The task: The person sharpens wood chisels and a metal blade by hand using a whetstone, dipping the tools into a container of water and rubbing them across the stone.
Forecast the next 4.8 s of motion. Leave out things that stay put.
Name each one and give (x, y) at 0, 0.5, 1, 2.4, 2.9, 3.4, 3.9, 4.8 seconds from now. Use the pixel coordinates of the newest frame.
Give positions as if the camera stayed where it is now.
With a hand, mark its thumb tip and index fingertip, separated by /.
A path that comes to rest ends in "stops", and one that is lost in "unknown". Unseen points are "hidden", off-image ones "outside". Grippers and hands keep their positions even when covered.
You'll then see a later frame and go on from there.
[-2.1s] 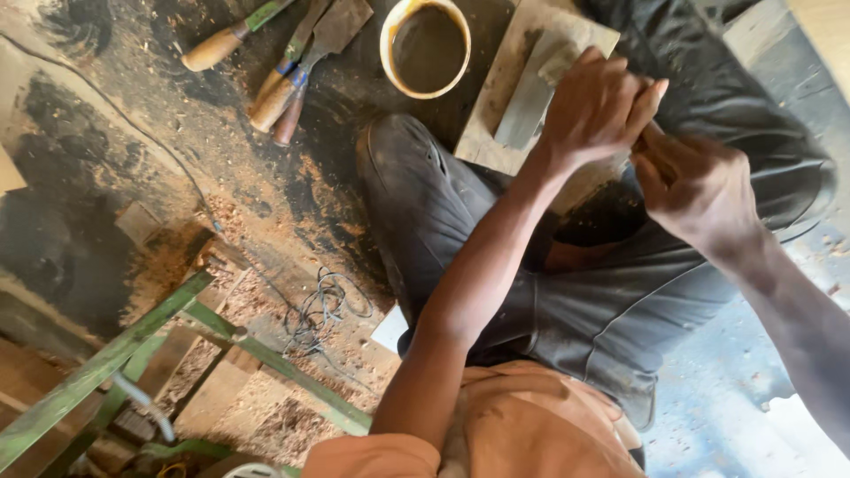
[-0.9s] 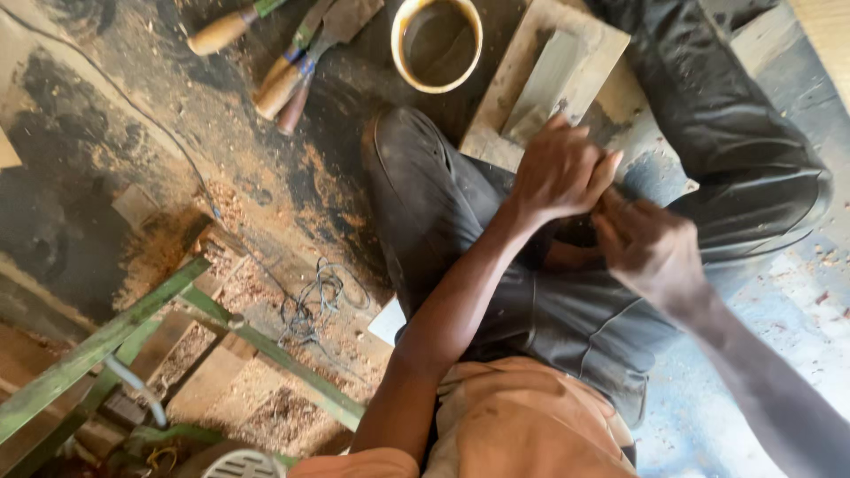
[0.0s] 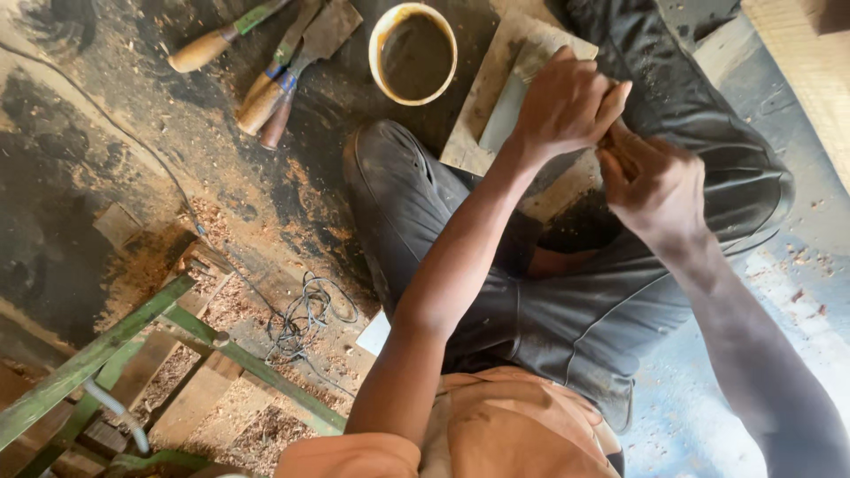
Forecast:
wide chisel with wooden handle: (602, 126) (584, 159) (570, 205) (611, 134) (605, 136) (591, 136) (590, 168) (574, 214)
left hand: (628, 92)/(593, 106) (609, 118)/(573, 141) (583, 168)/(559, 185) (640, 92)/(606, 112) (632, 93)/(592, 120) (620, 90)/(584, 117) (617, 123)/(577, 142) (603, 165)/(573, 182)
right hand: (609, 153)/(606, 141) (599, 177)/(594, 177) (582, 218)/(575, 202) (621, 162)/(622, 142) (613, 164)/(616, 147) (606, 163)/(608, 156) (601, 183)/(602, 184) (589, 226)/(587, 208)

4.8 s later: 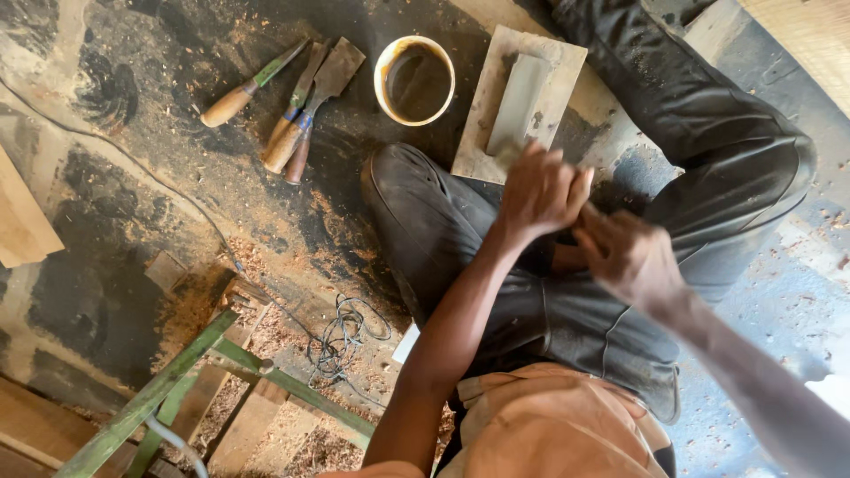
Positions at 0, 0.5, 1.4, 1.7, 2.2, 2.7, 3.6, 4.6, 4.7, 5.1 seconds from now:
wide chisel with wooden handle: (571, 212) (575, 183) (591, 133) (567, 214) (576, 182) (586, 137) (574, 190) (564, 189) (559, 219) (565, 222)
left hand: (591, 164)/(567, 183) (594, 137)/(569, 159) (612, 90)/(580, 118) (584, 173)/(559, 193) (595, 137)/(569, 156) (609, 88)/(580, 113) (592, 147)/(566, 164) (589, 151)/(563, 162) (585, 177)/(563, 180) (564, 212)/(565, 192)
right hand: (586, 222)/(581, 205) (590, 196)/(584, 185) (602, 150)/(599, 149) (580, 229)/(577, 208) (585, 202)/(584, 191) (604, 157)/(606, 173) (580, 208)/(582, 193) (571, 219)/(572, 191) (570, 249)/(570, 212) (587, 220)/(575, 206)

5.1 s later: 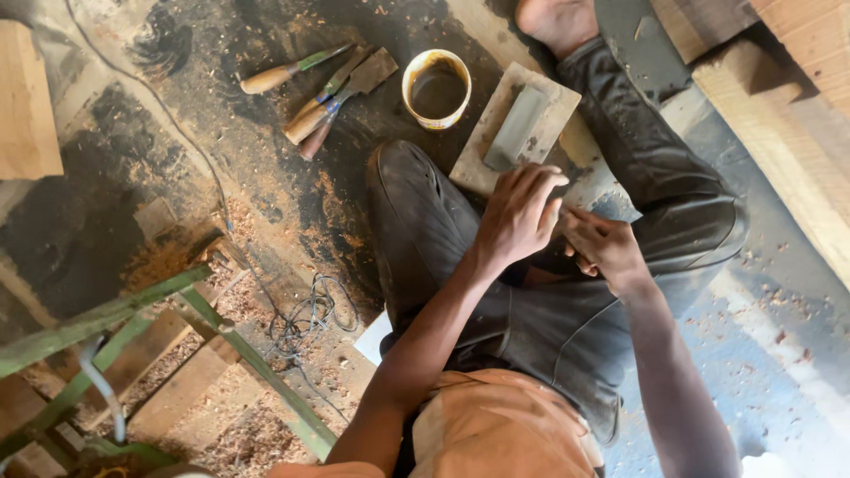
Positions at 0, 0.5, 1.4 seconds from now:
wide chisel with wooden handle: (554, 216) (563, 193) (567, 197)
left hand: (555, 199)/(558, 179) (536, 212)/(531, 161) (534, 197)/(533, 154)
right hand: (572, 222)/(563, 214) (593, 198)/(571, 216) (589, 208)/(583, 201)

